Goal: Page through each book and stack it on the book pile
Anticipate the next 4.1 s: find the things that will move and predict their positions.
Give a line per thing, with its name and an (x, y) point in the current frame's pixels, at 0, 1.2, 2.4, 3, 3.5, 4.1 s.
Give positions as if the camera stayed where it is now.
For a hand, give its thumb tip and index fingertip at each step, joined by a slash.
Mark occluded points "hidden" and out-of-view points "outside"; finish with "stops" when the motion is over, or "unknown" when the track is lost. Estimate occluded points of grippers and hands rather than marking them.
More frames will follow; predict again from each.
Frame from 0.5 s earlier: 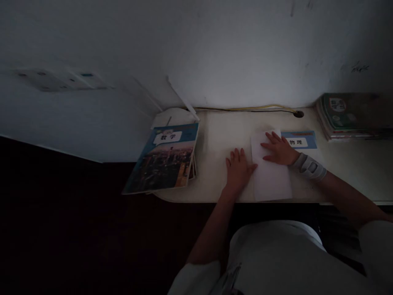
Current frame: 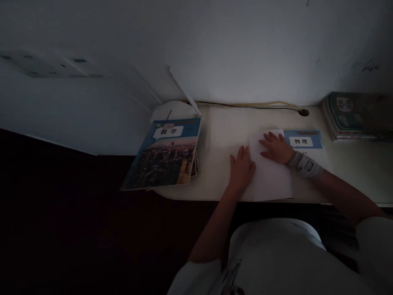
left hand: (251, 163)/(248, 148) (250, 163)/(250, 151) (250, 183)/(252, 168) (273, 180)/(268, 165) (299, 206)/(294, 177) (239, 167)/(232, 156)
right hand: (261, 153)/(259, 142) (263, 197)/(258, 186) (258, 206)/(248, 195) (260, 143)/(262, 129) (262, 137)/(262, 129) (261, 140)/(263, 127)

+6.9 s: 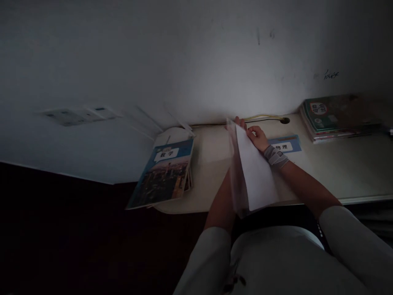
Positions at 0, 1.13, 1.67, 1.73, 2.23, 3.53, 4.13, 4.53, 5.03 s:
blue physics textbook: (270, 168) (288, 168) (287, 167) (286, 167) (291, 182) (284, 174) (283, 174) (284, 173) (281, 168)
right hand: (245, 129)/(249, 134) (305, 134)/(299, 116) (309, 162)/(312, 155) (308, 159)/(312, 156) (296, 155)/(301, 150) (306, 143)/(305, 142) (308, 144)/(305, 142) (308, 142)/(305, 140) (306, 142)/(304, 139)

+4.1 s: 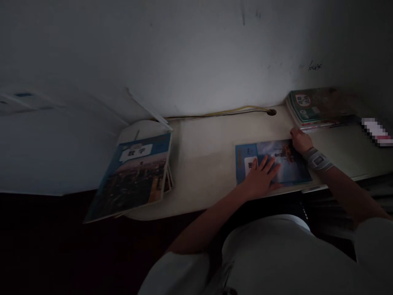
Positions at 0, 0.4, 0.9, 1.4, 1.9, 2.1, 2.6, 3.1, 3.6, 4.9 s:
blue physics textbook: (272, 166) (272, 165) (270, 160) (267, 161) (270, 160) (270, 161) (269, 160) (269, 161) (267, 156) (270, 162)
left hand: (282, 187)/(280, 166) (282, 185)/(283, 168) (262, 149)/(258, 139) (256, 157)/(255, 145) (246, 151)/(239, 142) (237, 144)/(231, 144) (234, 141)/(234, 142) (233, 140)/(234, 141) (229, 137)/(230, 134) unknown
right hand: (294, 136)/(291, 134) (294, 134)/(291, 132) (293, 134)/(290, 131) (278, 167)/(276, 154) (290, 145)/(293, 138) (288, 134)/(292, 137) (288, 133)/(287, 134) (289, 132)/(288, 134) (301, 122)/(298, 123) (285, 133)/(288, 135)

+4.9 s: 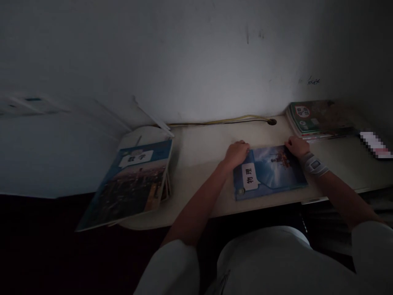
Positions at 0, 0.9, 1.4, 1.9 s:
blue physics textbook: (270, 171) (271, 178) (272, 198) (262, 167)
right hand: (286, 142)/(288, 145) (266, 151)/(269, 152) (270, 167)/(274, 168) (294, 142)/(296, 155)

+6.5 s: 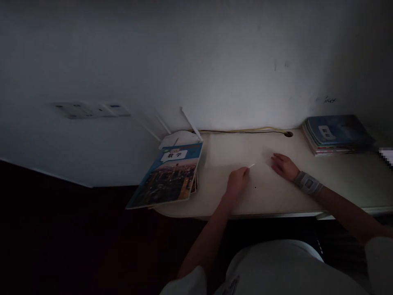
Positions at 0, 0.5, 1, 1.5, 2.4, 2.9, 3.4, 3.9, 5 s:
math textbook with cityscape cover: (169, 175) (169, 175) (169, 175) (169, 175) (220, 169) (250, 166) (266, 165) (281, 169) (258, 175)
left hand: (249, 171)/(251, 175) (220, 194)/(209, 185) (260, 191)/(253, 172) (272, 197)/(264, 178) unknown
right hand: (273, 166)/(271, 160) (291, 190)/(285, 181) (292, 191)/(290, 177) (286, 190)/(282, 176) (286, 189)/(282, 179) (276, 197)/(272, 183) (291, 188)/(287, 166) unknown

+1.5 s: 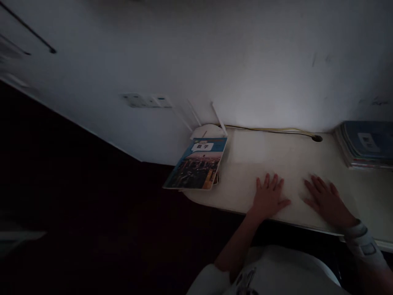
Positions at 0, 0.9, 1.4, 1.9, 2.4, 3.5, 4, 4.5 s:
math textbook with cityscape cover: (197, 163) (240, 165) (271, 167) (287, 169) (304, 175) (277, 177) (271, 176) (271, 178)
clear plastic book cover: (292, 187) (297, 178) stops
right hand: (306, 199)/(304, 183) (307, 198)/(304, 187) (294, 204)/(292, 188) (315, 200)/(313, 175) unknown

